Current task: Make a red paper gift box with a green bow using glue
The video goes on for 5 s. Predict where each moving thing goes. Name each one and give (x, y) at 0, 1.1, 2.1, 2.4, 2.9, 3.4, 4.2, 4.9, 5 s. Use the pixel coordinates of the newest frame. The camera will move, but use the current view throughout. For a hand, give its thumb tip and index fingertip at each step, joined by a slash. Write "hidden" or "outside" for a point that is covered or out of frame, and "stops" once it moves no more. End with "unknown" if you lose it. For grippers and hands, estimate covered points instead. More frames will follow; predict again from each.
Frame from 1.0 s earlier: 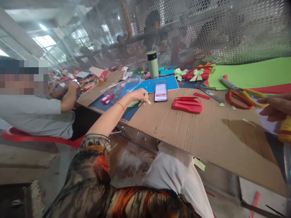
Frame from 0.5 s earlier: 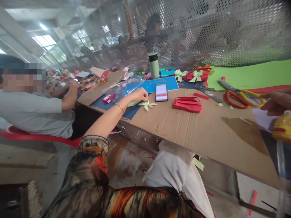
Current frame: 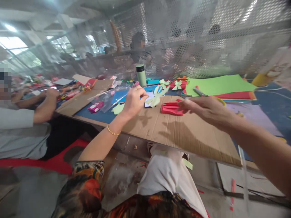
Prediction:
light green paper bow cutout: (156, 97) (174, 113) (201, 106) (196, 111) (193, 108) (193, 111) (191, 120) stops
yellow hot glue gun: (240, 114) (240, 114) (240, 114) (240, 114) (240, 114) (240, 114) (240, 114) (247, 120) (252, 117)
left hand: (145, 95)/(145, 99) (178, 116)/(175, 116) (200, 106)/(197, 104) (198, 112)/(195, 111) (195, 105)/(193, 107) (198, 111)/(191, 111) (170, 86)/(168, 90) (179, 118)/(181, 123) (180, 118)/(182, 123)
right hand: (183, 98)/(179, 109) (173, 115)/(183, 118) (204, 94)/(214, 101) (200, 99)/(210, 107) (194, 109)/(201, 114) (193, 113)/(202, 119) (262, 121)/(262, 123) (253, 130)/(254, 124) (254, 127)/(255, 123)

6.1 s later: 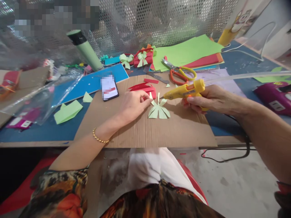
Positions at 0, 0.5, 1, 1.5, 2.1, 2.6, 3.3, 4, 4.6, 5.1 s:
left hand: (150, 99)/(149, 102) (149, 98)/(148, 104) (149, 100)/(148, 104) (153, 99)/(152, 103) (154, 100)/(151, 107) (156, 99)/(157, 102) (156, 100)/(155, 105) (156, 100)/(156, 105) (153, 100)/(158, 101) (153, 100)/(153, 105)
right hand: (183, 99)/(188, 109) (184, 104)/(196, 114) (182, 105)/(194, 114) (181, 105)/(196, 114) (181, 104)/(196, 114) (181, 105)/(198, 115) (181, 105)/(195, 113) (180, 105)/(196, 112) (180, 104)/(198, 114) (181, 105)/(199, 114)

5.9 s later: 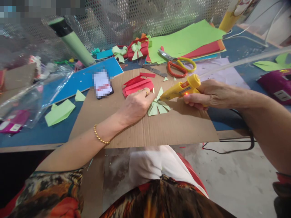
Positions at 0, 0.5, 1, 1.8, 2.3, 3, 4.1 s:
left hand: (148, 96)/(155, 95) (149, 96)/(153, 97) (149, 96)/(151, 98) (151, 97)/(150, 102) (146, 95)/(154, 93) (160, 85)/(162, 84) (151, 92)/(158, 91)

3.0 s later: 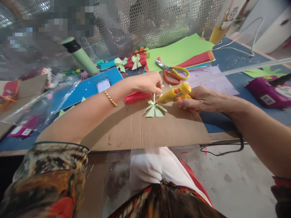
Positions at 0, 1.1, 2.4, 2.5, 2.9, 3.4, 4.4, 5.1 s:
left hand: (158, 91)/(159, 91) (150, 98)/(156, 97) (149, 100)/(152, 103) (150, 101)/(153, 106) (152, 103)/(153, 108) (149, 104)/(151, 110) (149, 103)/(149, 106) (146, 107)/(147, 110)

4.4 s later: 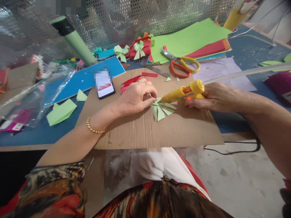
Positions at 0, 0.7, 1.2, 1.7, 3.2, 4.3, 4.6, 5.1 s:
left hand: (154, 98)/(153, 101) (149, 102)/(150, 105) (148, 102)/(151, 105) (145, 110)/(150, 111) (153, 105)/(155, 108) (153, 103)/(154, 100) (153, 104)/(155, 105) (154, 106)/(152, 109)
right hand: (183, 101)/(196, 105) (182, 102)/(195, 105) (180, 102)/(194, 105) (181, 102)/(193, 104) (188, 104)/(195, 105) (182, 101)/(191, 103) (184, 102)/(193, 104) (180, 103)/(193, 103)

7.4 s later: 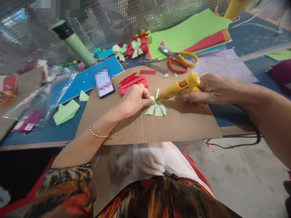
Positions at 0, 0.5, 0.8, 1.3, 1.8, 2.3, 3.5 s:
left hand: (152, 102)/(148, 105) (151, 98)/(145, 103) (150, 97)/(145, 97) (148, 96)/(147, 95) (146, 93)/(151, 94) (158, 104)/(158, 108) (165, 101)/(153, 104)

